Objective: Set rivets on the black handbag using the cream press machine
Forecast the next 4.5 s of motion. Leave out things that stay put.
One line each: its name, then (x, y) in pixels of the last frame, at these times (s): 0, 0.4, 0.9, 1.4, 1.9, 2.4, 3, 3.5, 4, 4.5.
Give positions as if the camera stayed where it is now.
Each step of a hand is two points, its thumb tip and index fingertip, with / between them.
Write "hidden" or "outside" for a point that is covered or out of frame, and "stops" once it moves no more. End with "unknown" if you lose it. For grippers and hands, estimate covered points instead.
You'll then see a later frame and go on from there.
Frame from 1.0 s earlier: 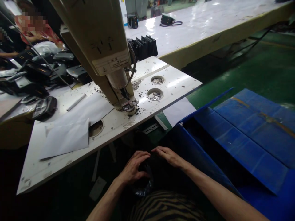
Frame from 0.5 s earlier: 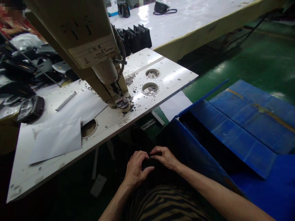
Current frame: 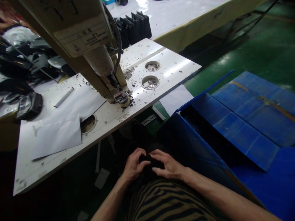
black handbag with wrapped handles: (147, 172) (144, 172) (141, 173) (134, 176) (118, 148) (107, 130) (111, 120) (113, 115) (111, 117) (113, 119)
left hand: (149, 162)/(146, 158) (146, 162)/(144, 157) (143, 161)/(143, 157) (137, 155)/(134, 152) (127, 120)/(122, 118) (118, 109)/(120, 102) (117, 104)/(122, 104) (116, 107)/(117, 99) (112, 112)/(116, 97) (115, 111)/(118, 107)
right hand: (154, 169)/(147, 159) (149, 176)/(144, 157) (148, 175)/(143, 156) (143, 171)/(136, 153) (130, 130)/(126, 117) (128, 110)/(123, 103) (127, 110)/(120, 101) (125, 116)/(118, 99) (120, 134)/(114, 108) (125, 125)/(119, 106)

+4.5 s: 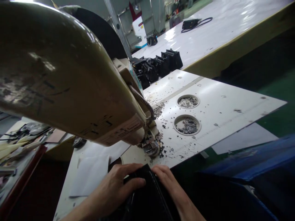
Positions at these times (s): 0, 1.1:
black handbag with wrapped handles: (141, 200) (134, 198)
left hand: (144, 182)/(147, 170) (145, 158)/(143, 154)
right hand: outside/(148, 171) (151, 200)/(151, 157)

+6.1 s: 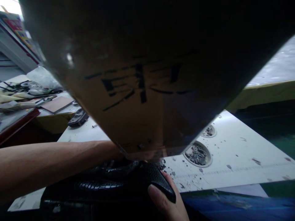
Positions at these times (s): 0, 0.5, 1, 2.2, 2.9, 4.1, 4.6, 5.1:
black handbag with wrapped handles: (113, 193) (113, 193) (115, 201) hidden hidden outside outside outside
right hand: (151, 184)/(156, 173) (151, 184)/(156, 172) (151, 204)/(157, 173) unknown

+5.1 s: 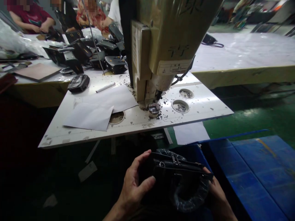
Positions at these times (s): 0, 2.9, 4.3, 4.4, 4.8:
black handbag with wrapped handles: (174, 184) (167, 181) (149, 128) (150, 125) (149, 119)
left hand: (153, 176)/(149, 155) (150, 155)/(160, 145) (153, 116)/(156, 109) (154, 112)/(156, 109) (155, 104)/(156, 103)
right hand: (200, 174)/(194, 164) (213, 163)/(208, 153) (164, 116)/(158, 126) (164, 113)/(157, 122) (162, 108)/(157, 119)

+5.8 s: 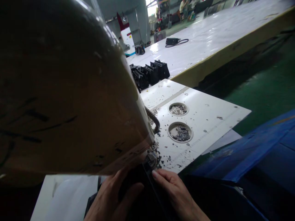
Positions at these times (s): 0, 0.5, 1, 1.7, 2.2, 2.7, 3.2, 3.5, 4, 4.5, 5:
black handbag with wrapped handles: (141, 200) (143, 213) outside outside outside outside outside outside outside outside outside
left hand: (136, 193)/(135, 162) (133, 204)/(146, 176) outside/(142, 208) outside outside outside outside outside outside outside outside
right hand: (153, 171)/(154, 187) (153, 175)/(153, 189) outside outside outside outside outside outside outside outside outside

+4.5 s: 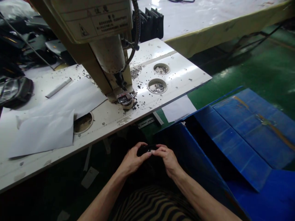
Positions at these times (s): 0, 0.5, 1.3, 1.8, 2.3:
black handbag with wrapped handles: (147, 167) (149, 166) (146, 164) (136, 170) (113, 156)
left hand: (150, 153)/(148, 146) (151, 152)/(150, 147) (146, 146)/(145, 143) (137, 143)/(137, 143) (120, 120)/(118, 126)
right hand: (153, 150)/(155, 155) (154, 150)/(152, 144) (150, 147)/(149, 145) (142, 144)/(140, 146) (126, 121)/(123, 128)

